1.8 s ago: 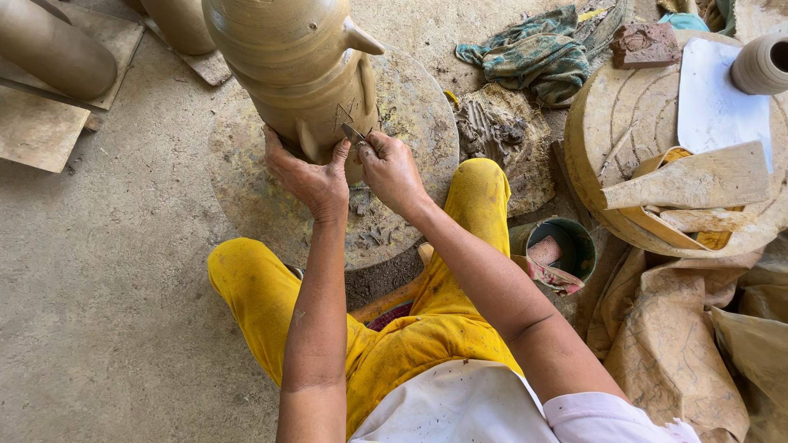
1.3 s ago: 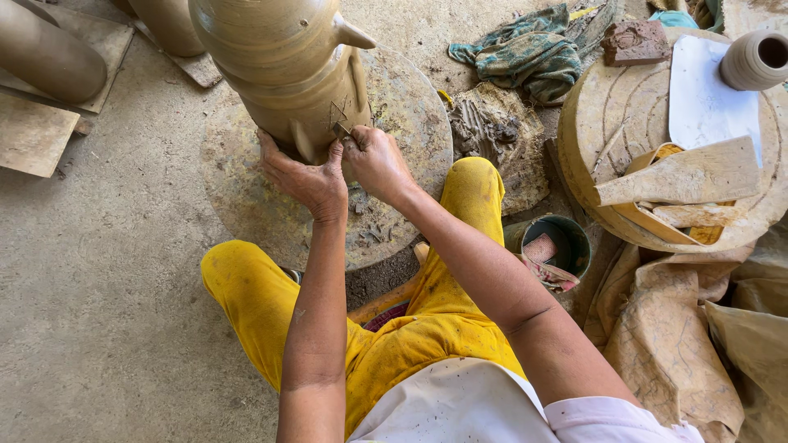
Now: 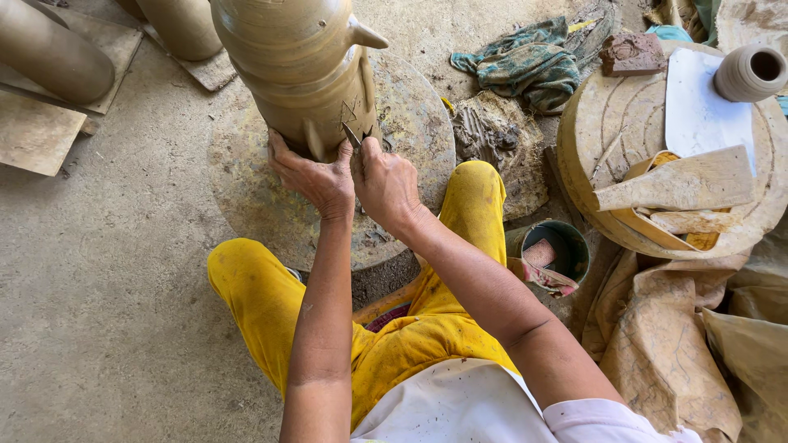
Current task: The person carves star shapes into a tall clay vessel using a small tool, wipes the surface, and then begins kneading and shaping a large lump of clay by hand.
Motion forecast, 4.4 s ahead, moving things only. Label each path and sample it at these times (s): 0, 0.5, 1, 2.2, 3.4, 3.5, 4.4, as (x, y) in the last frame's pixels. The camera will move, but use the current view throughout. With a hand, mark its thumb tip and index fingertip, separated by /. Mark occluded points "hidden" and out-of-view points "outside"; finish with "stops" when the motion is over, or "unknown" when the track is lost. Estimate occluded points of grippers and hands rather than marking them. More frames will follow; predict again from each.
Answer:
left hand: (351, 142)/(271, 131) (350, 143)/(273, 133) (348, 140)/(272, 133) (352, 140)/(268, 132) (348, 143)/(273, 135) (347, 145)/(273, 135) (334, 139)/(272, 135)
right hand: (354, 153)/(370, 161) (355, 147)/(366, 161) (351, 143)/(364, 150) (364, 147)/(362, 159) (355, 137)/(346, 149) (353, 137)/(344, 147) (352, 145)/(340, 151)

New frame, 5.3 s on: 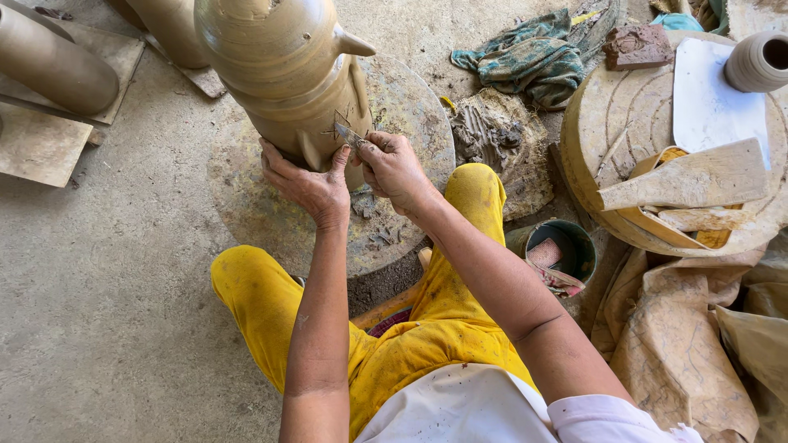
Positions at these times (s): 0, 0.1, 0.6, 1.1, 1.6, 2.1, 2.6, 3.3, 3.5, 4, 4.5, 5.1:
small carving knife: (351, 135) (352, 136) (344, 131) (334, 133) (334, 136) (378, 135) (363, 122) (363, 119) (361, 119) (350, 120) (348, 122) (353, 130)
right hand: (360, 144)/(357, 162) (360, 142)/(357, 161) (350, 136)/(350, 155) (338, 134)/(340, 151) (337, 137)/(334, 154) (386, 141)/(385, 159) (376, 126)/(375, 144) (374, 122)/(373, 140) (371, 120)/(371, 138) (357, 120)/(361, 137) (353, 127)/(356, 144) (362, 142)/(374, 151)

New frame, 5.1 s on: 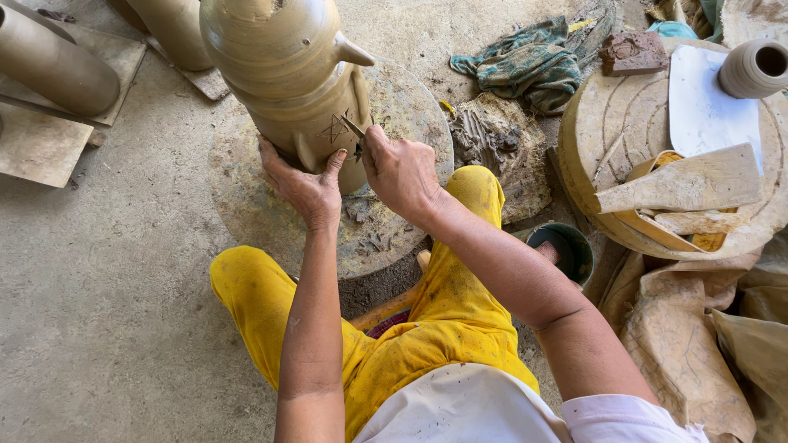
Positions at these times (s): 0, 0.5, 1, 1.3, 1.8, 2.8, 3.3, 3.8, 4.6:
small carving knife: (356, 130) (350, 128) (346, 126) (344, 122) (351, 130) (349, 130) (343, 126) (340, 124) (346, 136)
right hand: (365, 143)/(376, 151) (357, 143)/(371, 145) (352, 146)/(368, 143) (354, 139)/(368, 137) (368, 146)/(378, 152) (360, 139)/(367, 145) (349, 130)/(359, 145) (341, 132)/(355, 146) (352, 149)/(367, 156)

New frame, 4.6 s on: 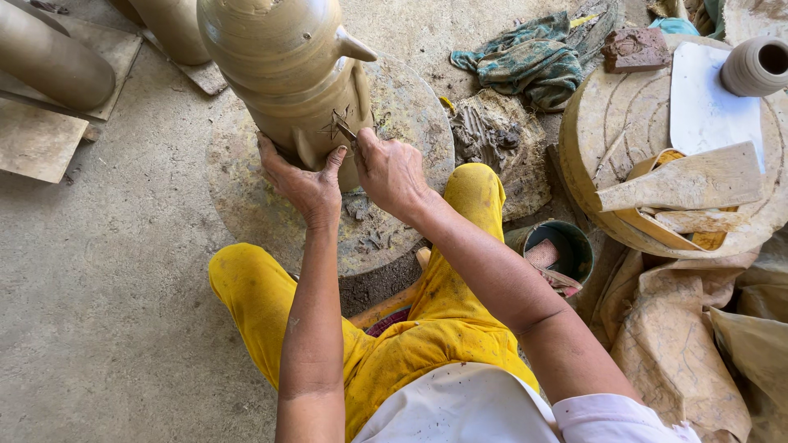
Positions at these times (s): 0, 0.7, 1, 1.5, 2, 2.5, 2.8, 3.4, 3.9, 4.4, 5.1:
right hand: (353, 145)/(369, 151) (342, 134)/(356, 146) (345, 139)/(357, 151) (363, 148)/(372, 160) (349, 148)/(358, 157) (343, 137)/(350, 151) (337, 135)/(346, 144) (358, 137)/(361, 152) (356, 136)/(363, 148) (361, 143)/(368, 157) (349, 134)/(353, 151)

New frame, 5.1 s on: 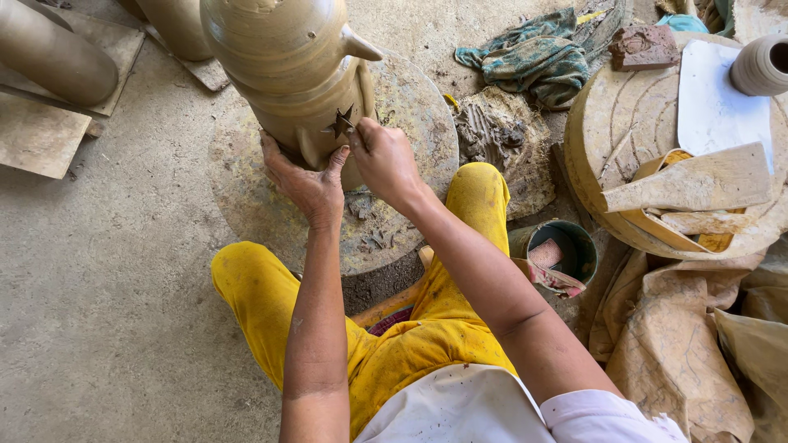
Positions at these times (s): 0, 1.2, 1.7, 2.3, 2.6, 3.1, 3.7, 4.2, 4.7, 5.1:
small carving knife: (352, 127) (345, 122) (349, 122) (350, 127) (346, 118) (399, 160) (419, 196) stops
left hand: (350, 147)/(265, 132) (349, 144)/(265, 130) (350, 147)/(263, 131) (350, 147)/(266, 132) (348, 146)/(265, 131) (352, 150)/(263, 129) (343, 153)/(256, 133) (358, 131)/(269, 160) (349, 123)/(251, 153) (348, 132)/(248, 155)
right hand: (354, 130)/(357, 147) (345, 129)/(353, 140) (352, 125)/(359, 137) (356, 134)/(364, 149) (346, 122)/(354, 133) (403, 173)/(405, 181) (427, 205)/(428, 201) (421, 205)/(424, 205) stops

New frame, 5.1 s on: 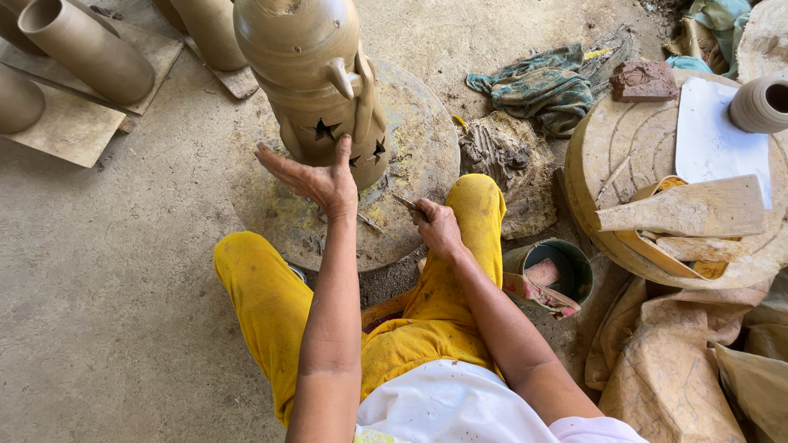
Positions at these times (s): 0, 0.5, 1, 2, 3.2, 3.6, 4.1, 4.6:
small carving knife: (409, 206) (409, 205) (408, 210) (403, 200) (348, 143) stops
left hand: (349, 135)/(257, 148) (350, 131)/(257, 136) (329, 197)/(327, 194) (387, 293)/(367, 270) (375, 272)/(368, 268) stops
right hand: (415, 213)/(416, 213) (415, 213)/(415, 213) (408, 216)/(406, 220) (410, 209)/(402, 204) (362, 149)/(352, 155) (358, 150)/(349, 155) (356, 144)/(347, 148) (354, 148)/(346, 148)

